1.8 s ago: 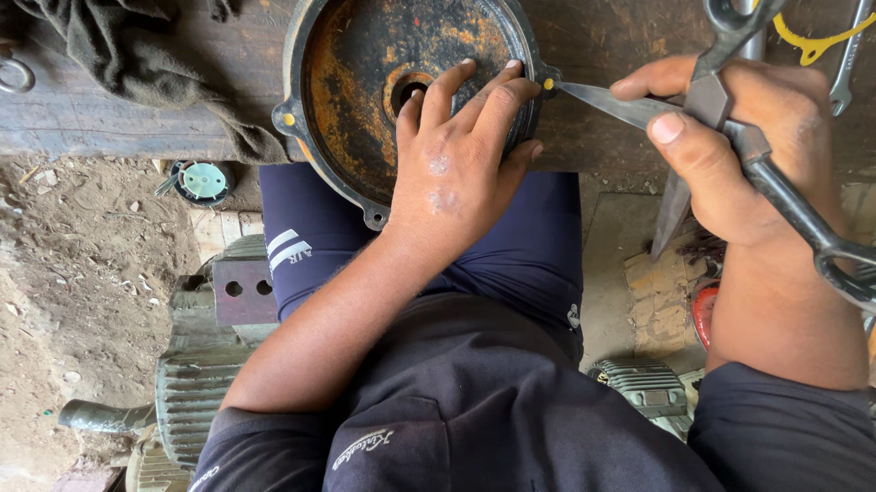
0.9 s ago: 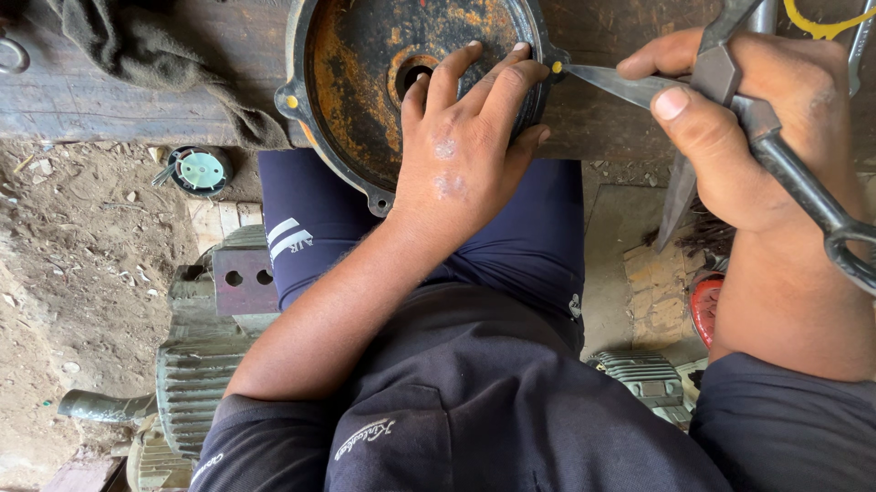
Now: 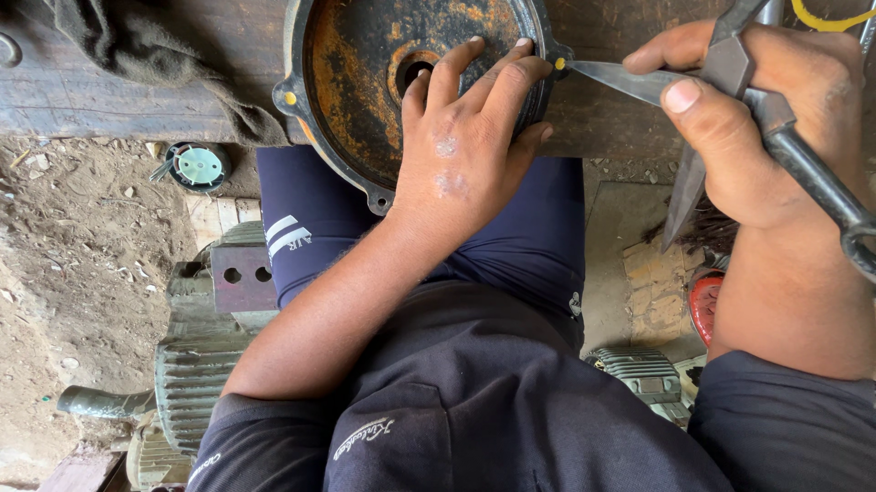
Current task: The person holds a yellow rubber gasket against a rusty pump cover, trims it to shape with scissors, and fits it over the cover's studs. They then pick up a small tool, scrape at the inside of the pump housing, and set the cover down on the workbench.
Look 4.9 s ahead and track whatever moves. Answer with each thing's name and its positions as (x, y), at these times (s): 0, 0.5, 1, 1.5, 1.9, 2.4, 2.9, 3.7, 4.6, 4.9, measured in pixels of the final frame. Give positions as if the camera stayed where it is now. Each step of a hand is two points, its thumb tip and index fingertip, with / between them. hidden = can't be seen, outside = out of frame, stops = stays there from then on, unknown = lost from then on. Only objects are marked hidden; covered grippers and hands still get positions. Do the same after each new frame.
rusty round pump cover: (416, 68) (416, 70) (414, 71) (416, 67) (411, 63) (405, 58) (405, 59) (399, 52) (418, 41) (430, 23)
large metal scissors with black handles: (728, 85) (734, 82) (753, 73) (775, 64) (754, 60) (724, 45) (709, 43) (728, 67) (584, 22) (633, 2)
left hand: (539, 132)/(540, 62) (538, 132)/(542, 59) (537, 132)/(541, 60) (538, 131)/(540, 60) (532, 130)/(532, 57) (524, 124)/(524, 54) (522, 125)/(547, 35) (508, 139)/(533, 103) (450, 126)/(435, 93) (361, 73)/outside
right hand: (675, 88)/(656, 67) (682, 85)/(659, 68) (717, 80)/(669, 63) (752, 79)/(695, 56) (740, 77)/(676, 55) (728, 44)/(674, 37) (718, 37)/(655, 34) (741, 61)/(684, 44) (555, 24)/outside (588, 22)/outside

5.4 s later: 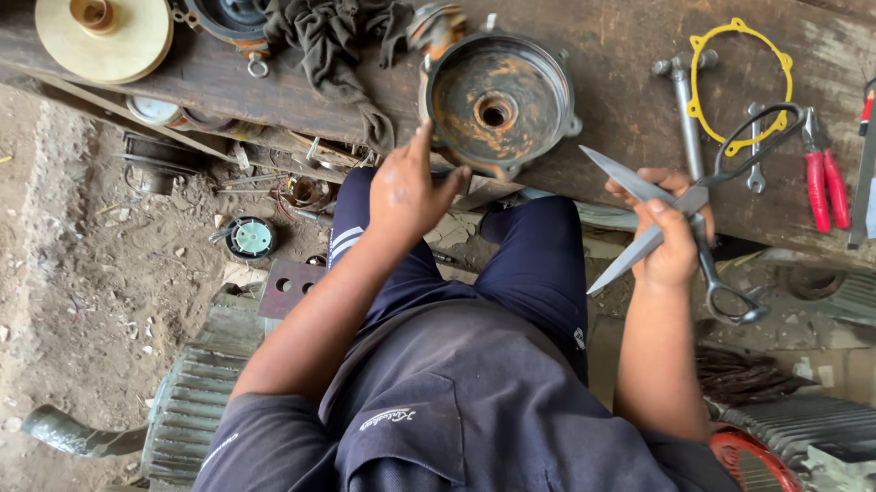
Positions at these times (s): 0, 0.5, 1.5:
rusty round pump cover: (497, 102) (490, 95) (466, 120)
large metal scissors with black handles: (684, 205) (637, 189) (608, 223)
left hand: (468, 173)/(425, 119) (480, 192)/(503, 160) (525, 172)/(553, 115)
right hand: (657, 203)/(645, 172) (614, 189)/(605, 159) (576, 216)/(592, 186)

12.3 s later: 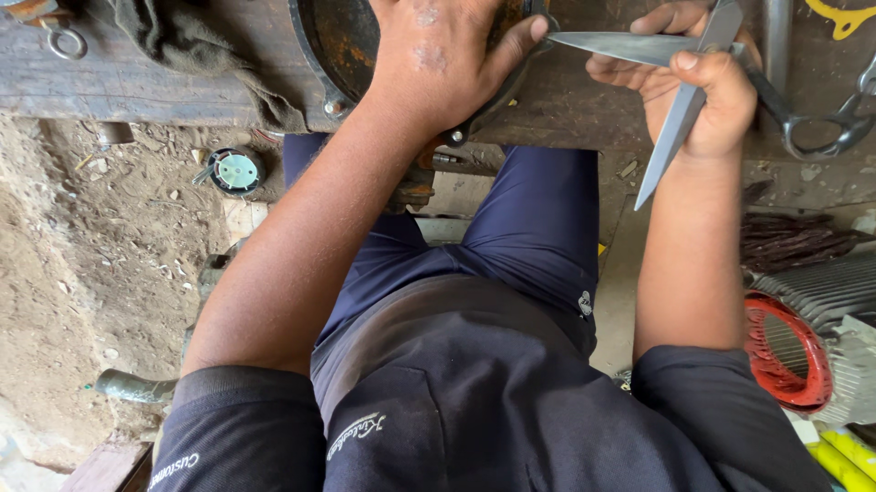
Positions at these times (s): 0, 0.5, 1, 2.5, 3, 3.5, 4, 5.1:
rusty round pump cover: hidden hidden (402, 13) outside outside outside outside outside
large metal scissors with black handles: (712, 52) (702, 59) (712, 77) (710, 39) (844, 43) outside outside (666, 39)
right hand: (692, 63)/(646, 39) (674, 78)/(638, 40) (686, 92)/(659, 49) (662, 55)/(663, 34) (794, 33)/(786, 17) outside (634, 2)/outside outside

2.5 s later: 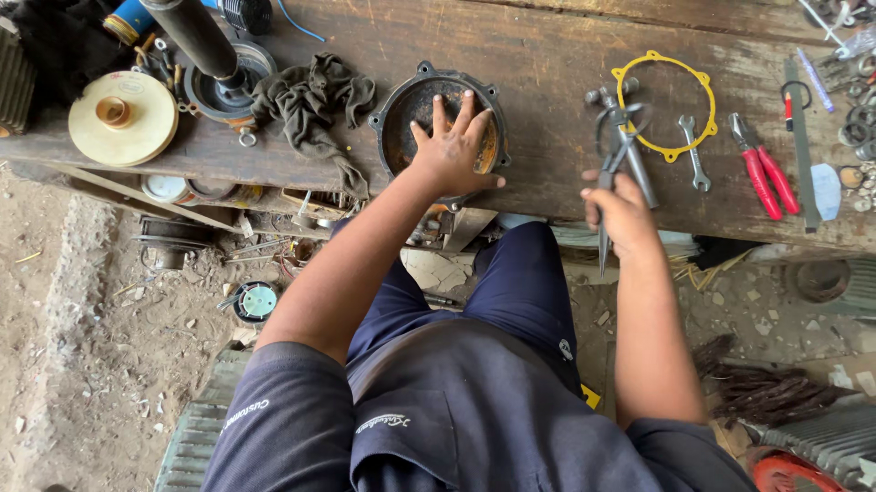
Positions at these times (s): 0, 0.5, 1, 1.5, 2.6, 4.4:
rusty round pump cover: (439, 134) (454, 130) (446, 131) (460, 133) (490, 115) hidden
large metal scissors with black handles: (609, 171) (668, 153) (572, 138) (585, 145) (575, 152) (575, 152)
left hand: (500, 188)/(486, 109) (473, 205)/(506, 150) (447, 196)/(476, 180) (433, 219)/(450, 172) (442, 93)/(404, 58) unknown
right hand: (588, 189)/(586, 180) (652, 162)/(641, 152) (568, 147)/(555, 142) (562, 158)/(575, 128) (532, 107)/(541, 84) outside

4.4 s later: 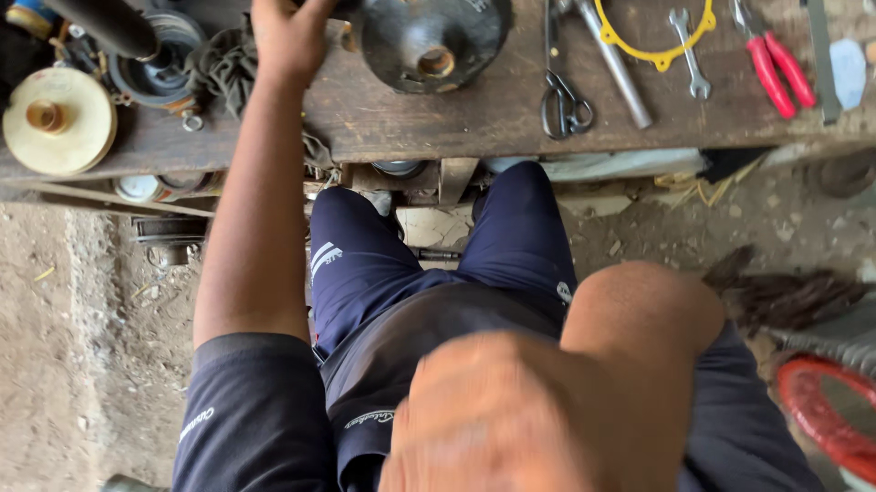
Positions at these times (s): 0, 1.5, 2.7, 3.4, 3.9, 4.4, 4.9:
rusty round pump cover: hidden (452, 100) (436, 117) (448, 88) (445, 107) (442, 112) (383, 107)
right hand: outside/(490, 477) (507, 168)/(541, 106) (455, 192)/(435, 168) (468, 166)/(456, 149) (481, 185)/(468, 168) (519, 132)/(517, 103) (679, 145)/(689, 120)

